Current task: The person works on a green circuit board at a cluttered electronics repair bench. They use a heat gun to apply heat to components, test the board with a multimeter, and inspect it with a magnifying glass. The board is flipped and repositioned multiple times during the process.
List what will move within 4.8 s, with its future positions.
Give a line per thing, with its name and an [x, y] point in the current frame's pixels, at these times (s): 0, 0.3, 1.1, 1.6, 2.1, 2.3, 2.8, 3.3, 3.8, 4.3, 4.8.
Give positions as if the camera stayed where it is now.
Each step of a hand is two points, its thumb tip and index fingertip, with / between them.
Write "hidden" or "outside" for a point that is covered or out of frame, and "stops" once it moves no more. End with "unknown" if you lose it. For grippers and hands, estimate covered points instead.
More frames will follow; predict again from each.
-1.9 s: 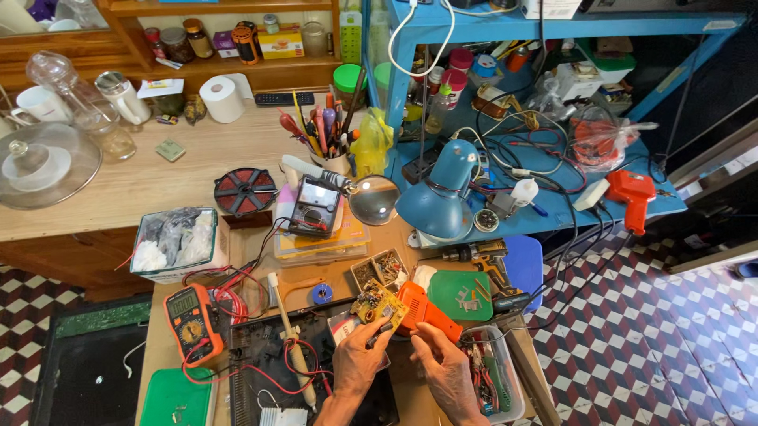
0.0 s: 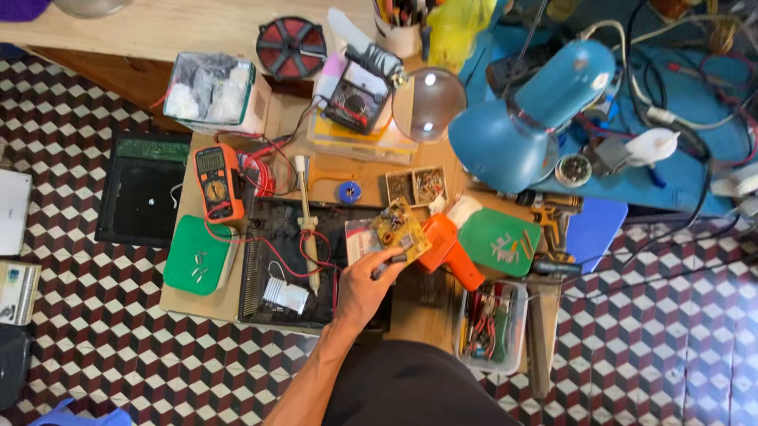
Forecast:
small black magnifying glass with clip stand: hidden [560, 279] [405, 289] [400, 289] [400, 291] [400, 290] stops
left hand: [398, 268]/[395, 252] [397, 283]/[396, 267] [392, 284]/[388, 280] [397, 286]/[389, 280] [397, 287]/[390, 277] [397, 285]/[392, 274] stops
right hand: [736, 189]/[696, 202] [550, 334]/[529, 345] [406, 335]/[404, 311] stops

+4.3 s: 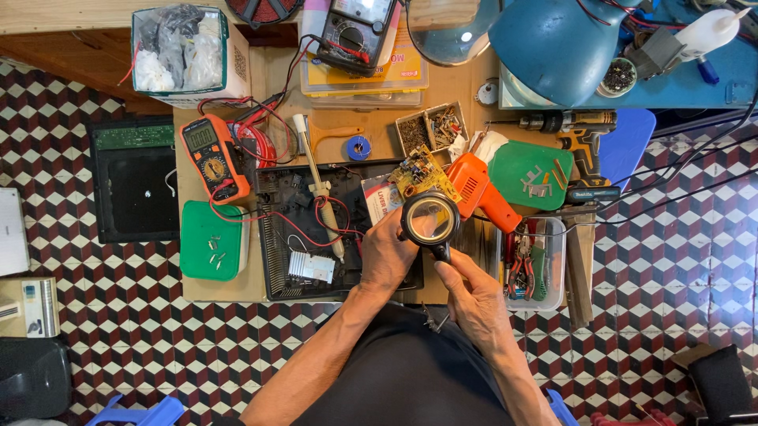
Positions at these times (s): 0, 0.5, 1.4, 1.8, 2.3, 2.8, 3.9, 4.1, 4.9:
green and yellow circuit board: [424, 179] [424, 180] [383, 165] [367, 163] [386, 164] [436, 165] [443, 169] [443, 194] [436, 198]
small black magnifying glass with clip stand: [430, 222] [431, 224] [510, 240] [514, 257] [529, 242] [529, 242] [529, 242] [529, 242] [469, 297]
left hand: [433, 220]/[423, 212] [432, 221]/[425, 211] [362, 180]/[364, 174] [337, 173]/[339, 171] [364, 174]/[369, 168] [416, 140]/[423, 149] [457, 134]/[441, 114] [454, 156]/[439, 160] [437, 167]/[436, 165]
right hand: [442, 270]/[437, 249] [443, 271]/[438, 250] [476, 261]/[465, 261] [482, 256]/[477, 250] [422, 267]/[442, 227] [416, 196]/[444, 130] [457, 160]/[439, 148] [446, 174]/[441, 154] [479, 315]/[477, 317]

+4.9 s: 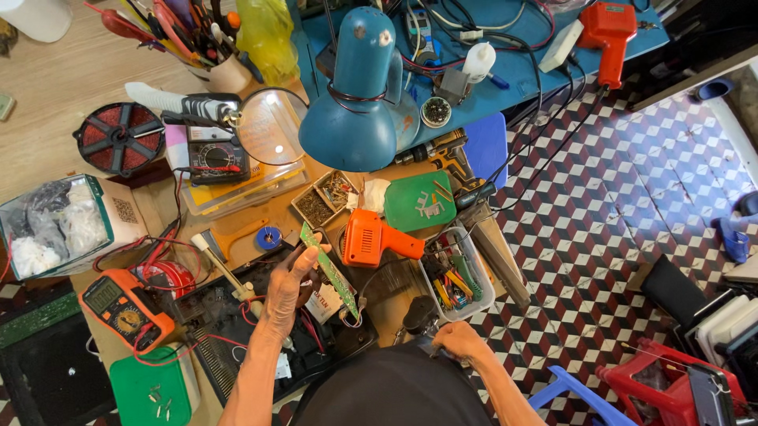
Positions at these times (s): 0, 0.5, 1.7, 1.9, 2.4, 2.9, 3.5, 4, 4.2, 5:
green and yellow circuit board: [330, 272] [332, 273] [356, 278] [356, 258] [358, 257] [363, 255] [363, 254] [363, 254] stops
small black magnifying glass with clip stand: [426, 325] [472, 320] [515, 257] stops
left hand: [313, 251]/[324, 241] [319, 253]/[326, 237] [346, 236]/[350, 247] [316, 242]/[322, 238] [314, 239]/[298, 221] [334, 220]/[327, 201] [335, 218]/[328, 198] [334, 217]/[329, 199] [334, 218]/[330, 201] [327, 221]/[325, 207]
right hand: [438, 340]/[438, 342] [492, 324]/[489, 331] [354, 263]/[349, 228] [356, 242]/[337, 226] [367, 227]/[333, 243] [375, 229]/[339, 242] [370, 232]/[339, 241] [368, 232]/[340, 240] [368, 232]/[342, 238] [362, 221]/[336, 232]

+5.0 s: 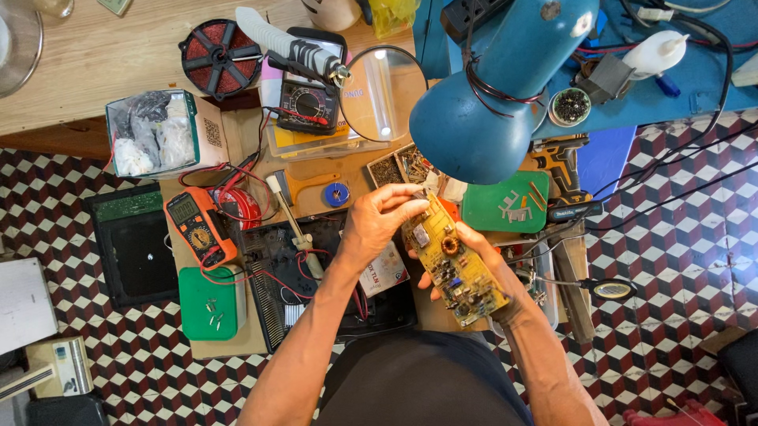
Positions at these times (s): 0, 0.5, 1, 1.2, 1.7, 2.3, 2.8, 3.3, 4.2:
left hand: [420, 207]/[421, 189] [412, 199]/[421, 197] [412, 216]/[420, 197] [413, 218]/[421, 190] [412, 224]/[423, 196] [411, 220]/[420, 192] [413, 218]/[418, 195] [420, 215]/[414, 192] [419, 209]/[414, 187]
right hand: [462, 223]/[425, 220] [472, 215]/[422, 216] [475, 214]/[424, 215] [473, 217]/[421, 220] [475, 219]/[420, 229] [471, 219]/[418, 225] [467, 224]/[426, 220] [463, 229]/[427, 226] [460, 227]/[424, 225]

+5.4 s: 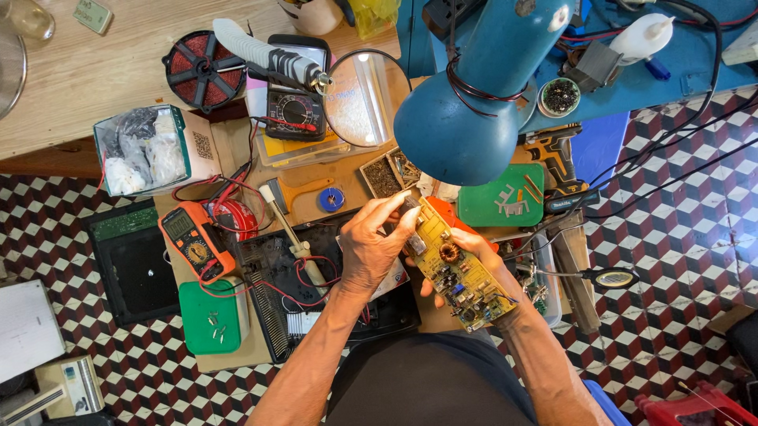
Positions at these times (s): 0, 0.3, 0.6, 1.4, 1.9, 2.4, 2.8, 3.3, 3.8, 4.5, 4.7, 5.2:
green and yellow circuit board: [454, 263] [454, 263] [451, 263] [428, 265] [411, 266] [405, 279] [386, 282] [384, 279] [385, 279] [386, 279] [396, 282] [427, 280]
left hand: [415, 213]/[409, 192] [415, 214]/[410, 193] [414, 213]/[409, 192] [407, 220]/[399, 196] [403, 233]/[390, 203] [379, 240]/[388, 216] [345, 257]/[369, 231] [346, 254]/[367, 231] [348, 254]/[368, 232] [350, 252]/[370, 231] [374, 255]/[389, 228] [442, 247]/[415, 209]
right hand: [459, 228]/[420, 229] [459, 228]/[420, 230] [456, 229]/[419, 235] [431, 254]/[419, 237] [399, 268]/[419, 226] [384, 284]/[417, 231] [359, 304]/[402, 239] [358, 303]/[398, 237] [359, 301]/[400, 236] [360, 301]/[402, 236] [378, 292]/[417, 230] [444, 267]/[423, 242]

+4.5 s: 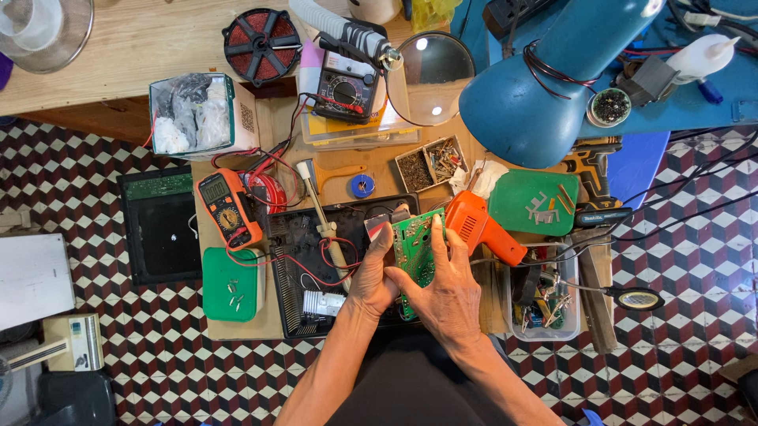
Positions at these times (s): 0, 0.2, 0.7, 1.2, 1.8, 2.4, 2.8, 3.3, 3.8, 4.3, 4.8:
green and yellow circuit board: [417, 258] [428, 261] [457, 264] [482, 269] [493, 267] [494, 269] [491, 269] [434, 266] [427, 268] [411, 278] [408, 287]
left hand: [386, 226]/[405, 211] [413, 229]/[427, 208] [480, 231]/[456, 192] [514, 258]/[470, 195] [512, 264]/[462, 177] [516, 265]/[469, 185] [513, 262]/[476, 196] [443, 236]/[430, 210] [423, 232]/[425, 211] [409, 238]/[412, 216] [396, 254]/[400, 235]
right hand: [389, 275]/[440, 217] [408, 269]/[452, 215] [475, 254]/[453, 230] [509, 238]/[474, 220] [514, 236]/[482, 222] [515, 238]/[480, 223] [504, 248]/[482, 224] [431, 264]/[451, 233] [412, 276]/[459, 230] [625, 187]/[632, 182] [498, 252]/[509, 214]

